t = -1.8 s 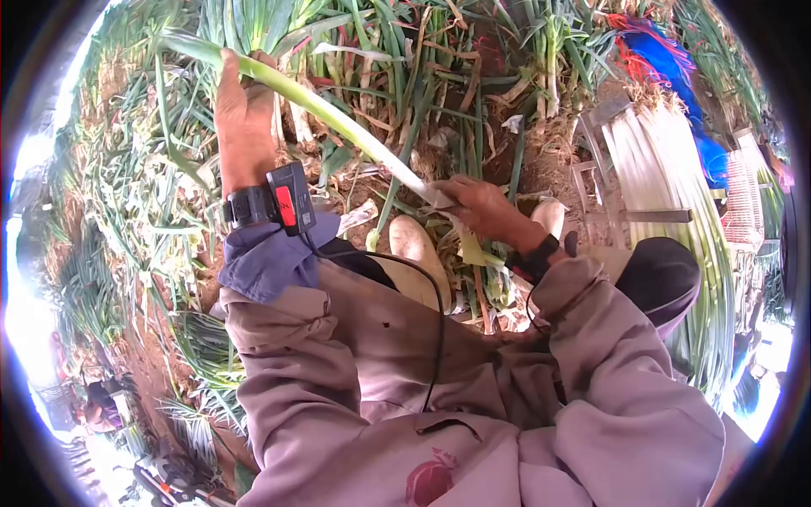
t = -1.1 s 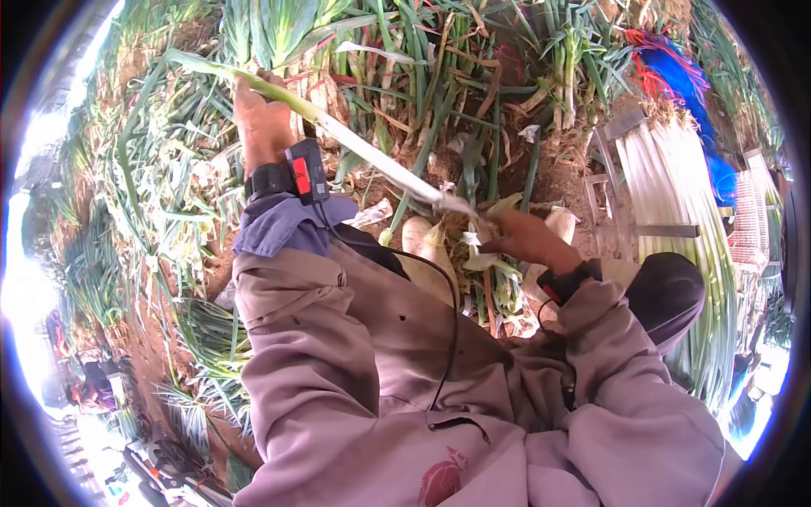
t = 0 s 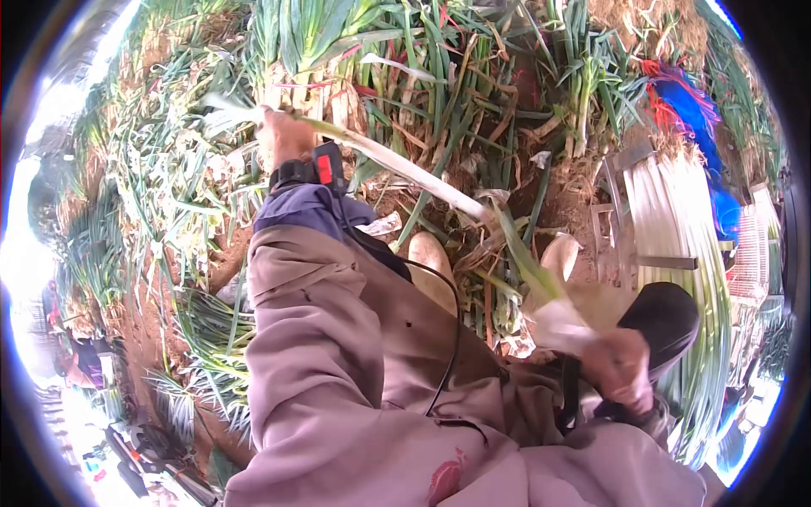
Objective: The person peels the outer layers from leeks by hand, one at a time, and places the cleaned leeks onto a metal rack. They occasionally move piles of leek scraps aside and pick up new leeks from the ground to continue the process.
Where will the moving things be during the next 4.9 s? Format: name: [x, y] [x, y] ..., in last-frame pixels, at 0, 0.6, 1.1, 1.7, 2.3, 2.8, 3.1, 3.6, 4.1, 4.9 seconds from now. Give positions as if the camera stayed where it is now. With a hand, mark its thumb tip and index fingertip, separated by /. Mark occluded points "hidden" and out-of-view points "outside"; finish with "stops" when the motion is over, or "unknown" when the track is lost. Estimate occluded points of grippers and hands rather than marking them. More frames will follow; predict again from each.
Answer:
long leek with white stalk and green leaves: [345, 136] [334, 75] [354, 61] [372, 77] [390, 65] [396, 72] [403, 75] [411, 62] [430, 72] [449, 88]
left hand: [281, 98]/[293, 102] [306, 43]/[266, 46] [350, 40]/[300, 30] [338, 28]/[326, 27] [356, 24]/[355, 22] [367, 25]/[370, 25] [357, 23]/[371, 15] [375, 19]/[386, 11] [385, 20]/[413, 19] [400, 21]/[420, 24]
right hand: [589, 340]/[594, 325] [459, 296]/[459, 283] [477, 165]/[473, 144] [579, 182]/[580, 179] [464, 139]/[475, 119] [450, 137]/[456, 133] [474, 117]/[479, 109] [462, 119]/[464, 104] [442, 68]/[450, 48] [462, 98]/[467, 88]

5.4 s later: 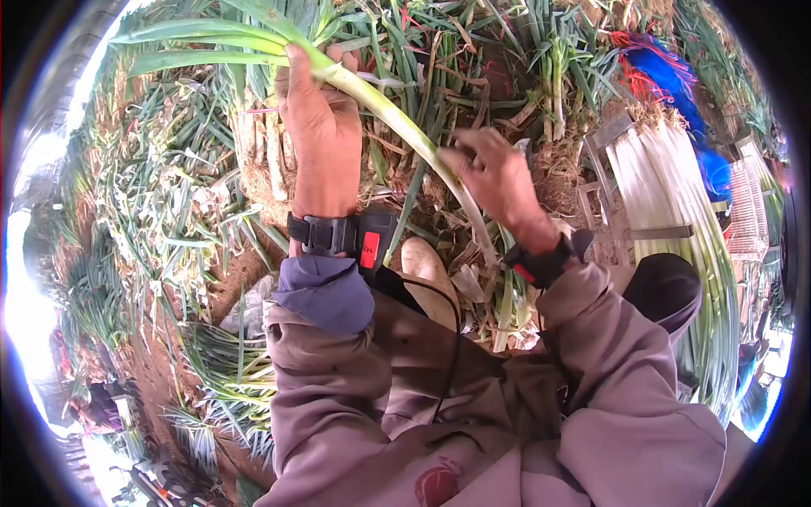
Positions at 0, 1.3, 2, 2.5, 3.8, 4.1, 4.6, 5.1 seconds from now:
long leek with white stalk and green leaves: [374, 101] [403, 105] [367, 116] [317, 132] [323, 131] [329, 132] [338, 133] [337, 139]
left hand: [291, 50]/[307, 48] [365, 47]/[376, 48] [304, 47]/[302, 50] [239, 89]/[244, 96] [238, 103]/[245, 107] [240, 101]/[247, 103] [243, 106]/[254, 107] [260, 109]/[254, 101]
right hand: [450, 151]/[461, 139] [403, 170]/[412, 176] [488, 259]/[494, 230] [485, 207]/[470, 191] [566, 204]/[566, 200] [538, 179]/[549, 175] [505, 183]/[514, 163] [512, 198]/[511, 182]

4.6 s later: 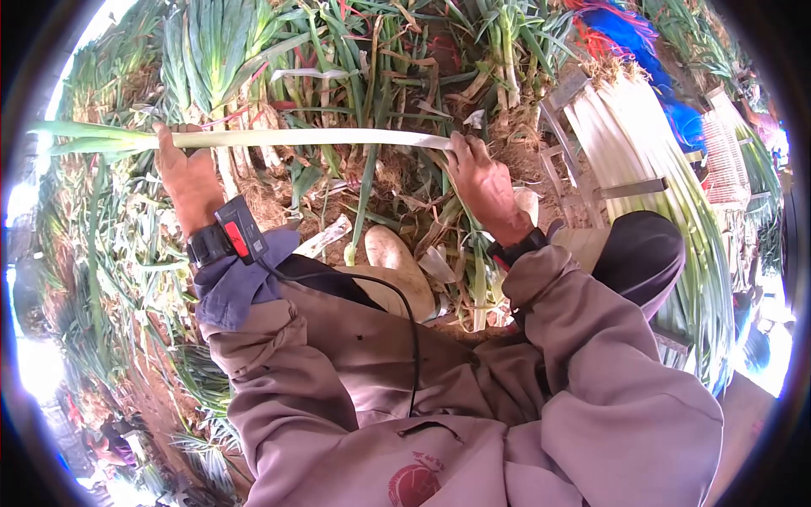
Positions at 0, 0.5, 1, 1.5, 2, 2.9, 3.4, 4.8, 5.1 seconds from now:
long leek with white stalk and green leaves: [269, 137] [269, 142] [267, 147] [254, 114] [257, 135] [571, 28] hidden [672, 196] [668, 188]
left hand: [177, 128]/[189, 126] [194, 127]/[188, 121] [149, 137]/[167, 128] [159, 99]/[176, 84] [167, 108]/[177, 103] [371, 43]/[392, 43] [467, 75]/[467, 82] [622, 102]/[608, 96] [627, 104]/[616, 100]
right hand: [451, 158]/[458, 135] [462, 173]/[458, 156] [446, 197]/[450, 191] [365, 187]/[380, 166] [453, 244]/[463, 243] [534, 10]/[513, 18] unknown

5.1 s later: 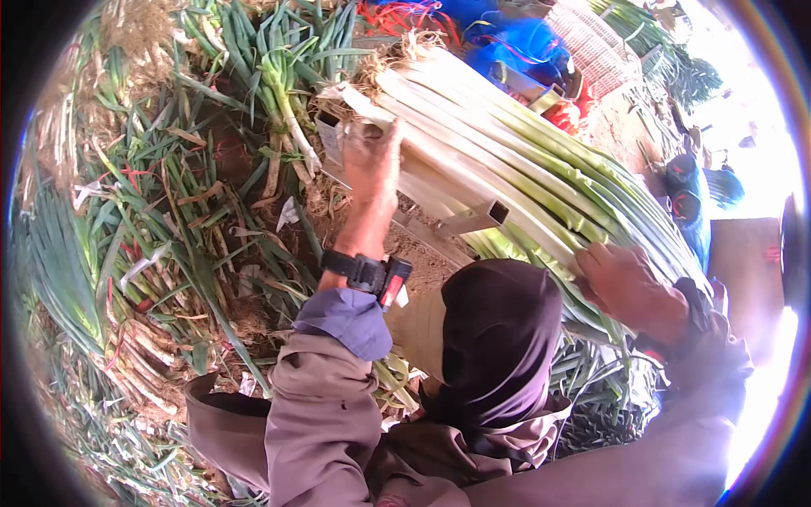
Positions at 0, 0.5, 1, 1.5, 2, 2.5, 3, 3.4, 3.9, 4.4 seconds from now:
long leek with white stalk and green leaves: [509, 210] [534, 234] [567, 263] [565, 262] [574, 249] [568, 246] [571, 244] [580, 239] [580, 231] [552, 220]
left hand: [399, 122]/[386, 124] [406, 131]/[383, 126] [402, 127]/[387, 126] [402, 126]/[387, 123] [405, 123]/[389, 121] [396, 122]/[382, 125] [398, 122]/[386, 126] [406, 109]/[395, 122] [404, 122]/[394, 123] [479, 141]/[472, 150]
right hand: [581, 282]/[586, 270] [576, 291]/[585, 275] [627, 367]/[646, 327] [631, 340]/[639, 318] [643, 345]/[656, 316] [632, 333]/[645, 303] [634, 346]/[655, 319] [662, 340]/[659, 327] [630, 287]/[641, 263] [603, 282]/[610, 266]

